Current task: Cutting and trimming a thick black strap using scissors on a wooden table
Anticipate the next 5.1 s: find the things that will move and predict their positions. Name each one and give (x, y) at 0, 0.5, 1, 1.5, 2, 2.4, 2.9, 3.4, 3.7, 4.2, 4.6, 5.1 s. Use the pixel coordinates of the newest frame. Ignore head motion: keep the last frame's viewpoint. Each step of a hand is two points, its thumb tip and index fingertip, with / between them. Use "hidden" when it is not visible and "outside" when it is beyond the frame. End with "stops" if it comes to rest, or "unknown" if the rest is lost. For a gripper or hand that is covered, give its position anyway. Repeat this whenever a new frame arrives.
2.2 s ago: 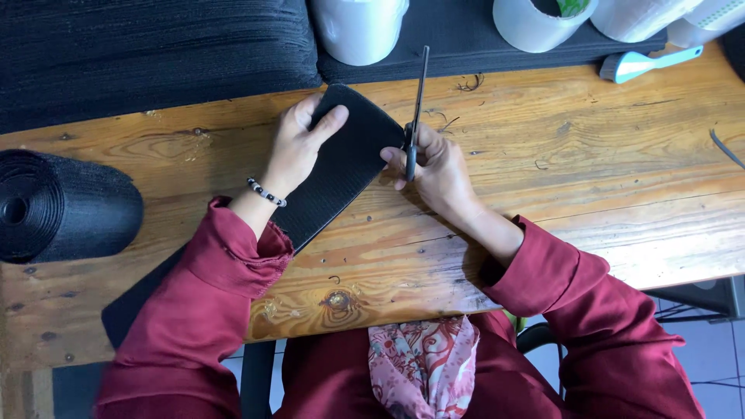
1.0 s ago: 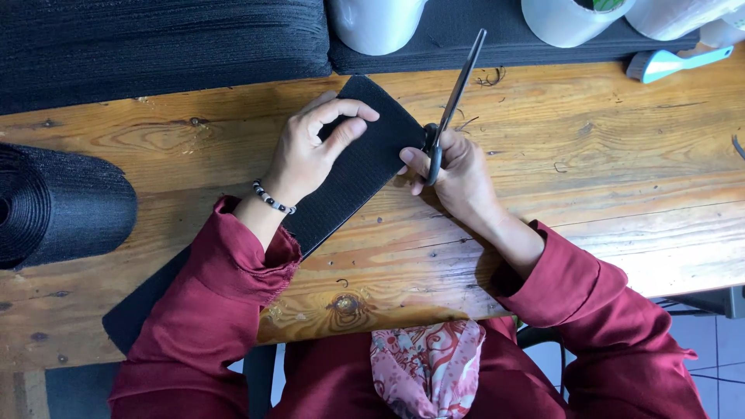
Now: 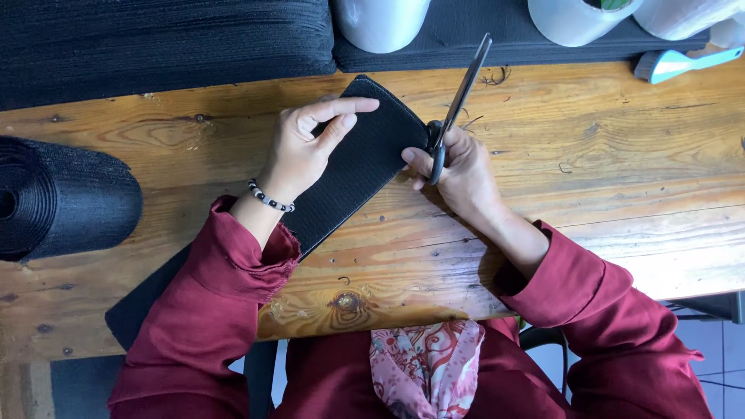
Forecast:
thick black strap piece: (321, 204) (325, 203) (326, 202) (324, 202) (298, 200) (298, 203) (324, 212) (331, 213) stops
black-handled scissors: (452, 115) (458, 111) (456, 112) (451, 112) (449, 108) (465, 105) (464, 121) (458, 122) (458, 121) (457, 119) (461, 110) (466, 107)
left hand: (353, 113)/(374, 109) (356, 111)/(375, 107) (377, 139)/(375, 105) (368, 129)/(370, 98) (208, 46)/(218, 20) (299, 107)/(296, 68) (390, 104)/(380, 80) (375, 105)/(380, 92) (372, 104)/(365, 115) stops
right hand: (404, 154)/(417, 155) (408, 150)/(419, 155) (406, 149)/(420, 153) (405, 146)/(420, 154) (415, 137)/(440, 145) (426, 134)/(446, 141) (423, 149)/(440, 151) (422, 153)/(438, 153) (421, 154)/(436, 155) (418, 154)/(434, 157) (423, 154)/(438, 154) (424, 152)/(434, 147)

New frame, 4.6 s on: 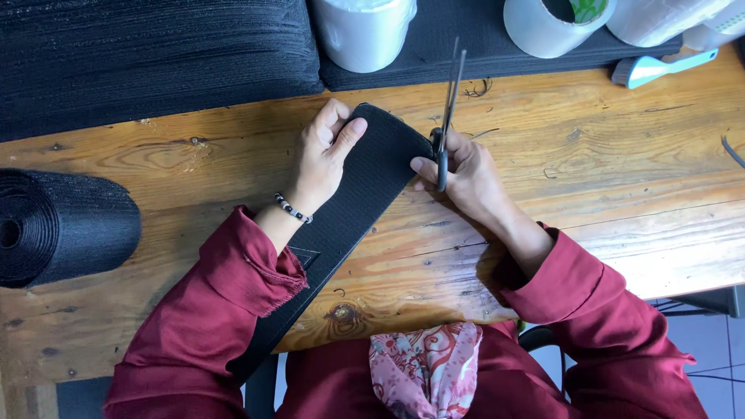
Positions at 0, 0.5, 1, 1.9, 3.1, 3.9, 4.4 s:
black-handled scissors: (446, 122) (451, 118) (457, 112) (452, 119) (456, 120) (464, 118) (466, 113)
left hand: (357, 120)/(352, 132) (362, 122)/(353, 130) (361, 122)/(354, 134) (362, 115)/(369, 101) (362, 108)/(371, 103) (369, 118)/(372, 113) (370, 121)/(375, 113)
right hand: (411, 165)/(425, 164) (412, 163)/(422, 158) (419, 159)/(427, 153) (419, 157)/(427, 152) stops

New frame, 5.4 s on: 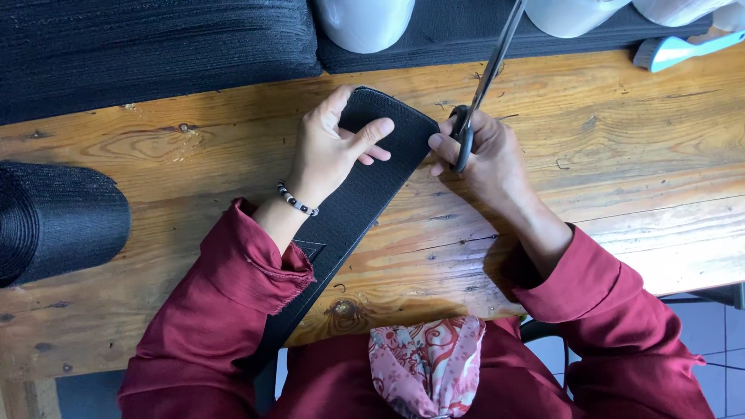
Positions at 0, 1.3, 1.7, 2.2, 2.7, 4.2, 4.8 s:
thick black strap piece: (332, 220) (332, 221) (331, 221) (331, 221) (332, 220) (346, 233) (339, 229)
black-handled scissors: (478, 98) (479, 100) (476, 102) (477, 104) (474, 104) (470, 109) (468, 110)
left hand: (383, 121)/(374, 95) (383, 116)/(376, 99) (372, 105)/(376, 101) (373, 106)/(377, 101) (384, 117)/(378, 109) (405, 108)/(407, 106) (416, 123)/(413, 119)

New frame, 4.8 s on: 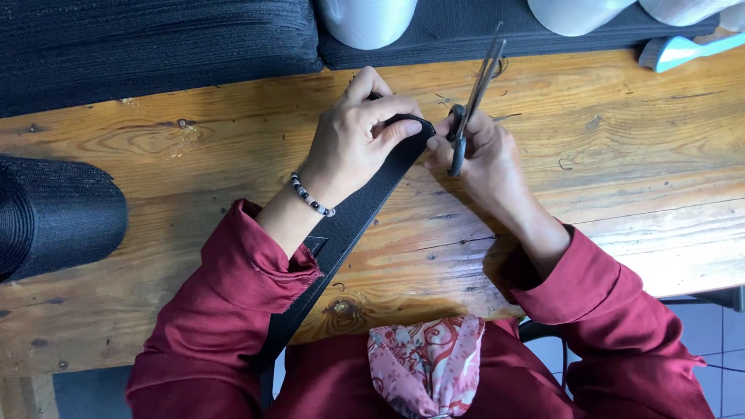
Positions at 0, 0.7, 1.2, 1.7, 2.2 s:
thick black strap piece: (340, 227) (322, 217) stops
black-handled scissors: (471, 107) (431, 131) (424, 136) stops
left hand: (419, 120)/(416, 116) (390, 103)/(391, 95) stops
right hand: (429, 139)/(440, 134) (422, 183)/(443, 166) (417, 185)/(440, 172) (417, 183)/(445, 173) (417, 182)/(450, 169)

